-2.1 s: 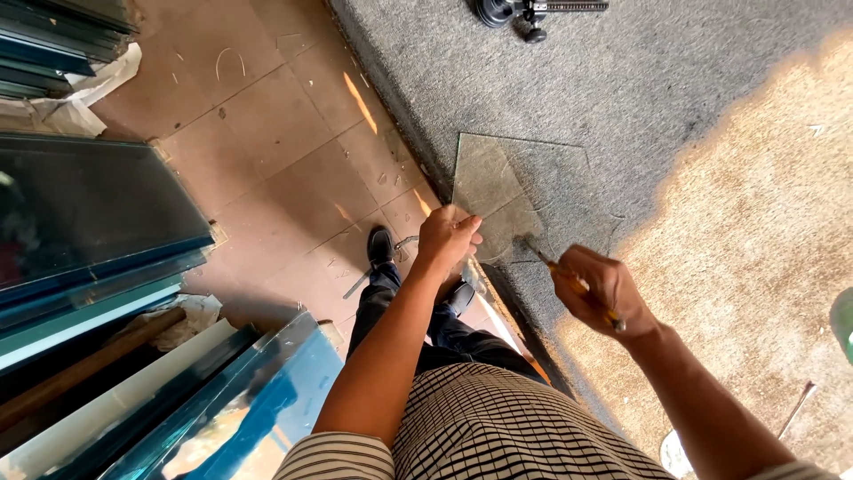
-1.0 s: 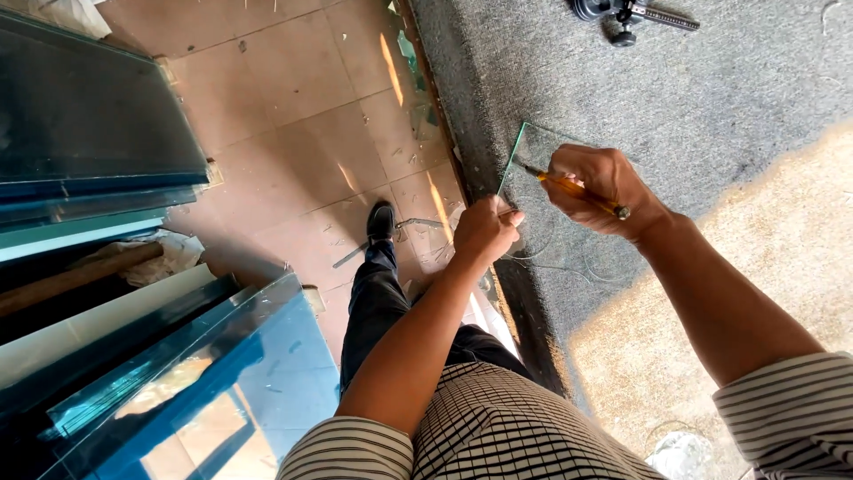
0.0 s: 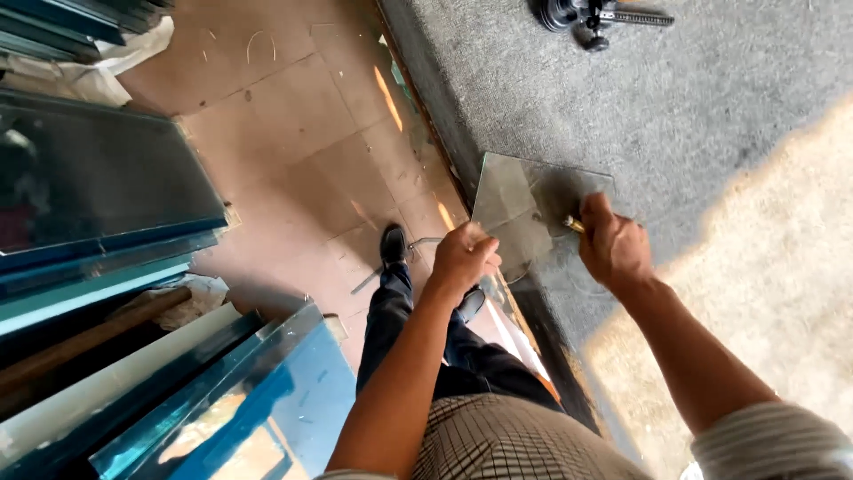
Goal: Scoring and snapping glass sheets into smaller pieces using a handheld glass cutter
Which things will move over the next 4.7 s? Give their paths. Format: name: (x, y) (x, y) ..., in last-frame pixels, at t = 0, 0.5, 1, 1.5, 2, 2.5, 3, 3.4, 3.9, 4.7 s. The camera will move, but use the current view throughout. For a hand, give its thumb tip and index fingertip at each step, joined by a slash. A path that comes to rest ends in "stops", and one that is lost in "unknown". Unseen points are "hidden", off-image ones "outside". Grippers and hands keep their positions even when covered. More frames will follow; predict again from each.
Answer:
yellow-handled glass cutter: (593, 225) (587, 228) (761, 447) (739, 479) (745, 449) (740, 440) outside outside outside outside
clear glass sheet: (540, 217) (532, 218) (567, 224) stops
small round-cut glass piece: hidden (472, 271) (625, 289) (688, 345) (695, 355) (680, 355) (687, 359) (649, 432) (577, 479) outside
left hand: (495, 238)/(489, 241) (478, 248)/(472, 253) (636, 298)/(635, 296) (659, 330)/(652, 318) (690, 345)/(715, 316) (676, 334)/(699, 311) (686, 347)/(687, 335) (660, 426)/(657, 419) outside outside
right hand: (581, 226)/(586, 215) (571, 220)/(589, 221) (787, 429)/(735, 424) (733, 452)/(734, 454) (738, 426)/(742, 429) (729, 413)/(733, 419) (747, 476)/(747, 468) outside outside outside

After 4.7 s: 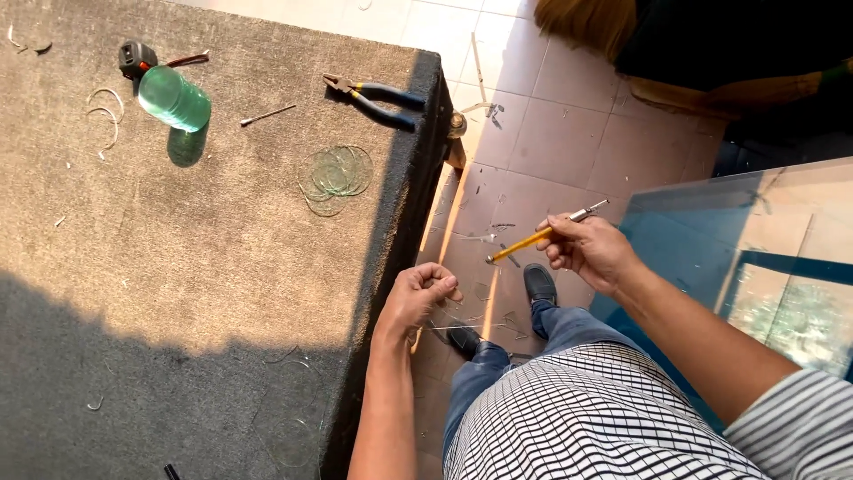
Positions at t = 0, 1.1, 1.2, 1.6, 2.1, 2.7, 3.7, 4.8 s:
yellow-handled glass cutter: (546, 232) (552, 210) (540, 200) (536, 211) (502, 192) (490, 208) (478, 296) (347, 251)
small round-cut glass piece: (456, 304) (464, 281) (451, 269) (451, 274) (432, 275) (400, 294) (322, 301) (349, 168)
left hand: (458, 279)/(455, 283) (452, 259)/(447, 262) (449, 260)/(444, 263) (436, 258)/(431, 262) (433, 266)/(429, 268) (395, 287)/(394, 286) (322, 307)/(320, 304) (289, 478)/outside
right hand: (551, 218)/(540, 227) (554, 192)/(543, 199) (557, 189)/(545, 197) (544, 189)/(531, 197) (514, 174)/(501, 184) (494, 188)/(487, 201) (473, 267)/(474, 286) (340, 267)/(354, 274)

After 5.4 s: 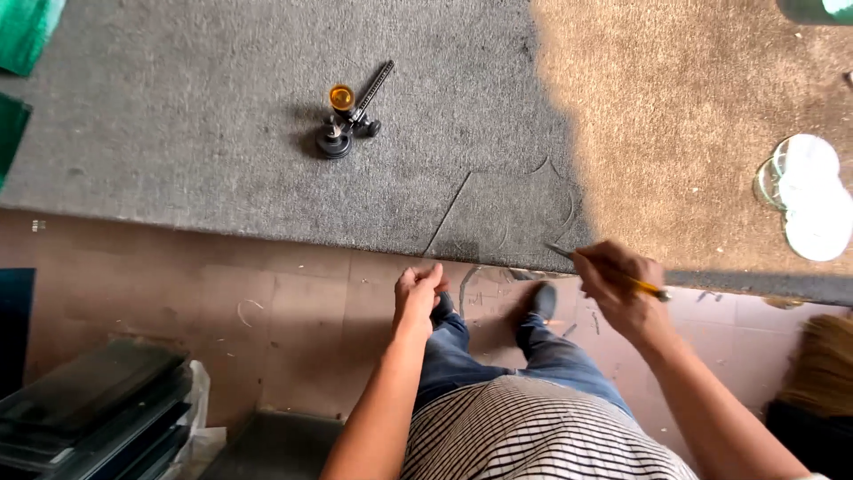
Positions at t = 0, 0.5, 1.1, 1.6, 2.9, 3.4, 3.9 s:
yellow-handled glass cutter: (613, 273) (564, 240) (549, 244) (549, 250) (526, 224) (523, 215) (525, 207)
left hand: (441, 266)/(435, 274) (453, 261)/(447, 267) (452, 264)/(447, 272) (451, 264)/(447, 275) (464, 265)/(462, 274) (473, 276)/(469, 278) (478, 275)/(474, 285)
right hand: (575, 261)/(574, 257) (535, 235)/(533, 234) (526, 235)/(530, 233) (527, 244)/(536, 248) (506, 221)/(513, 226) (526, 228)/(537, 215) (516, 235)/(538, 219)

